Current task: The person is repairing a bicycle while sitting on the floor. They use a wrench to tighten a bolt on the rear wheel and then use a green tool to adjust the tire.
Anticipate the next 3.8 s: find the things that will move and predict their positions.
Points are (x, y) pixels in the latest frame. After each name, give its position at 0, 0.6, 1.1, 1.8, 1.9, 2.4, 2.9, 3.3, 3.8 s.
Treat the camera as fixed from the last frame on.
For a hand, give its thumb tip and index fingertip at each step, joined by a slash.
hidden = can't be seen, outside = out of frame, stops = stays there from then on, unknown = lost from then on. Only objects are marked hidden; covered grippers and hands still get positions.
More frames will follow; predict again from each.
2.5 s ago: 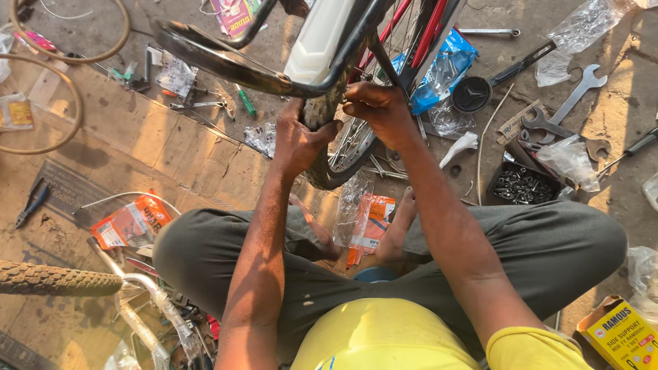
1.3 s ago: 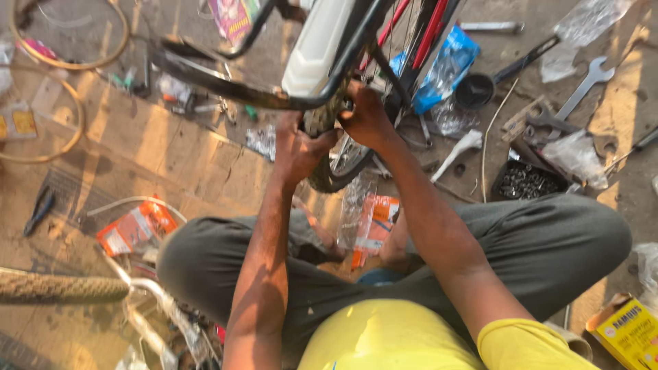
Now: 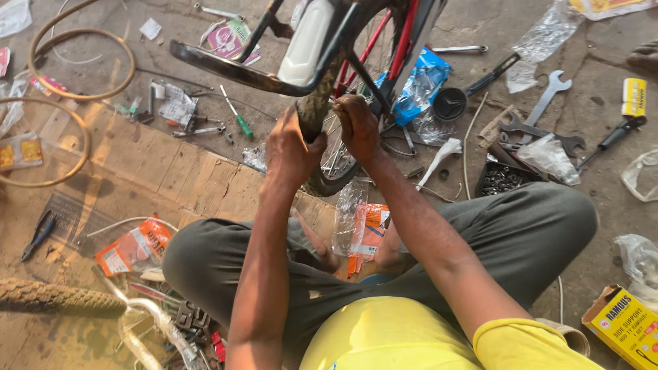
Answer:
red and black bicycle: (344, 67) (362, 72) (345, 71) (338, 75) (339, 76) (334, 76) (336, 73) stops
small round metal spoke wrench: (334, 102) (348, 167) (342, 162) (366, 166) (366, 166) (364, 169) (342, 174) (374, 161) (358, 163)
left hand: (323, 135)/(304, 115) (303, 64)/(292, 106) (289, 48)/(289, 94) (280, 54)/(286, 92) (281, 50)/(286, 91) (276, 53)/(282, 87) (278, 55)/(285, 91) (281, 52)/(289, 90) (280, 51)/(286, 95)
right hand: (341, 110)/(343, 104) (351, 165)/(350, 165) (352, 159)/(345, 165) (374, 163)/(369, 168) (373, 163)/(367, 167) (369, 165)/(364, 171) (341, 178)/(344, 177) (374, 161)/(373, 157) (358, 166)/(355, 159)

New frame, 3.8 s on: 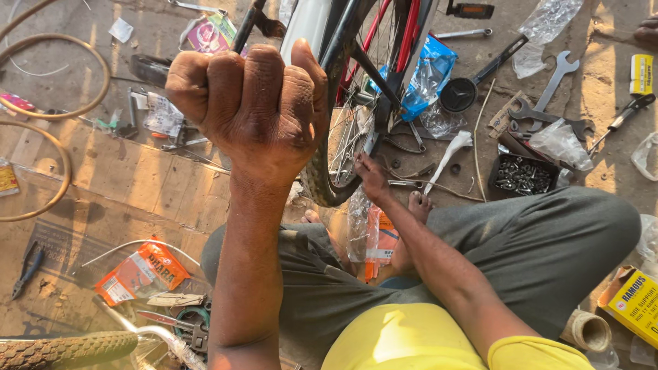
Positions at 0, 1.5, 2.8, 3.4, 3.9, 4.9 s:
red and black bicycle: (347, 72) (368, 77) (356, 64) (350, 66) (352, 65) (356, 59)
small round metal spoke wrench: (358, 159) (363, 143) (349, 121) (346, 126) (350, 110) (360, 77)
left hand: (281, 50)/(289, 98) (327, 60)/(319, 90) (339, 105)/(332, 103) (338, 108)/(321, 93) (342, 106)/(327, 97) (341, 103)/(332, 108)
right hand: (358, 162)/(355, 155) (361, 144)/(363, 142) (346, 134)/(343, 114) (344, 139)/(340, 118) (342, 127)/(349, 120) (364, 89)/(366, 83)

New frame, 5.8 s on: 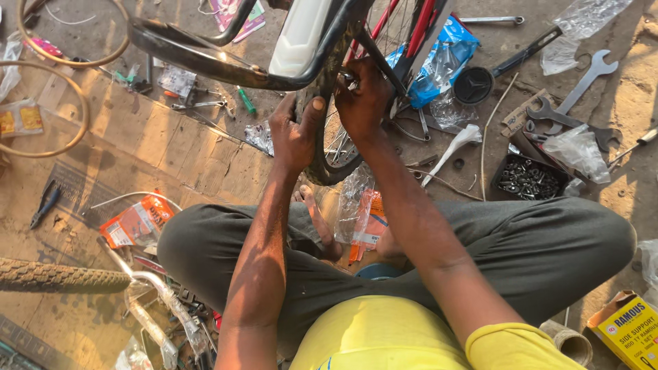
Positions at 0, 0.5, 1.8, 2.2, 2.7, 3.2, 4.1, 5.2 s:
small round metal spoke wrench: (349, 78) (344, 81) (334, 92) (337, 94) (337, 99) (337, 104) (338, 116) (362, 99)
left hand: (320, 98)/(318, 97) (323, 105)/(321, 97) (317, 116)/(313, 86) (323, 115)/(314, 80) (323, 118)/(312, 89) (324, 121)/(322, 104) (332, 121)/(316, 91) (305, 92)/(320, 96)
right hand: (338, 76)/(349, 64) (344, 81)/(349, 75) (333, 99)/(329, 84) (333, 100)/(329, 89) (332, 102)/(329, 95) (333, 108)/(332, 93) (330, 117)/(326, 91) (346, 114)/(357, 108)

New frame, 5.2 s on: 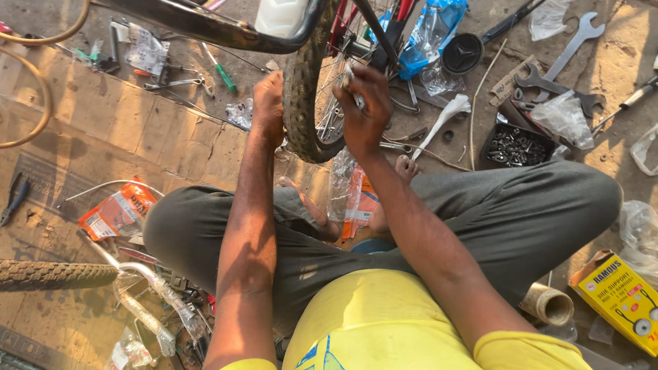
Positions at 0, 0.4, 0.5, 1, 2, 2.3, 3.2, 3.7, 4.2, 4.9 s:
small round metal spoke wrench: (347, 75) (326, 96) (324, 94) (322, 106) (323, 116) (321, 116) (321, 107) (314, 108) (319, 109) (326, 102)
left hand: (287, 71)/(303, 75) (319, 111)/(320, 98) (319, 110)/(318, 96) (322, 91)/(322, 95) (270, 67)/(290, 78) (274, 71)/(294, 84) (269, 70)/(306, 76) (261, 71)/(301, 75) (268, 75)/(302, 81) (321, 91)/(312, 80)
right hand: (332, 92)/(342, 85) (323, 106)/(326, 101) (324, 105)/(325, 100) (325, 108)/(323, 105) (322, 96)/(320, 103) (316, 99)/(320, 105) (325, 89)/(321, 99) (314, 97)/(312, 105) (312, 100)/(319, 105) (325, 94)/(318, 88)

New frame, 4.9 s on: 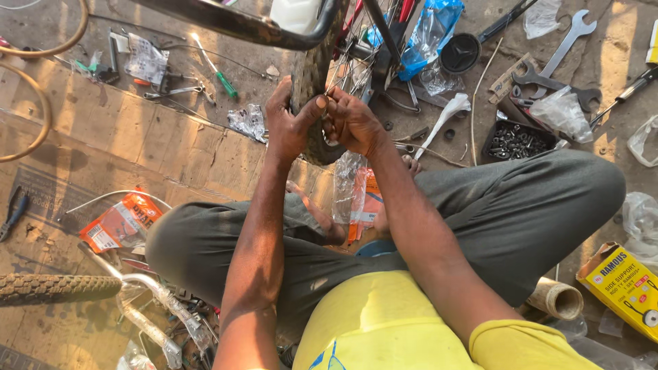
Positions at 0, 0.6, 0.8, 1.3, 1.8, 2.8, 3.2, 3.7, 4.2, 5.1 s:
red and black bicycle: (331, 36) (330, 29) (326, 18) (339, 19) (353, 23) (355, 23) (345, 21) (347, 27) (339, 31) (352, 26)
left hand: (325, 98)/(315, 87) (326, 96)/(308, 93) (324, 93)/(306, 91) (323, 101)/(298, 80) (336, 79)/(319, 71) (349, 62)/(316, 33) (294, 189)/(286, 187) (275, 135)/(273, 130) (297, 126)/(304, 114) (311, 178)/(305, 179)
right hand: (328, 100)/(320, 94) (323, 98)/(320, 105) (326, 97)/(325, 106) (390, 61)/(392, 56) outside outside outside outside outside outside

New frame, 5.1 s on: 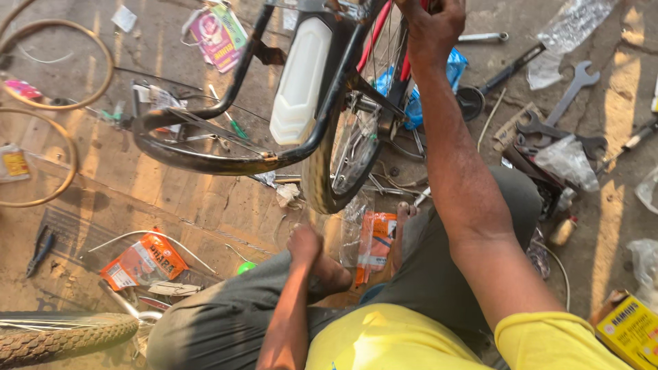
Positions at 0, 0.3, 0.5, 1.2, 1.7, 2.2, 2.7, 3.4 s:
red and black bicycle: (337, 87) (331, 85) (328, 83) (327, 79) (325, 83) stops
left hand: (311, 220)/(305, 221) (308, 132)/(309, 133) (341, 122)/(319, 112) (271, 142)/(279, 142) (337, 182)/(315, 171) (344, 217)/(309, 181) (332, 187)/(301, 175) (333, 156)/(297, 135)

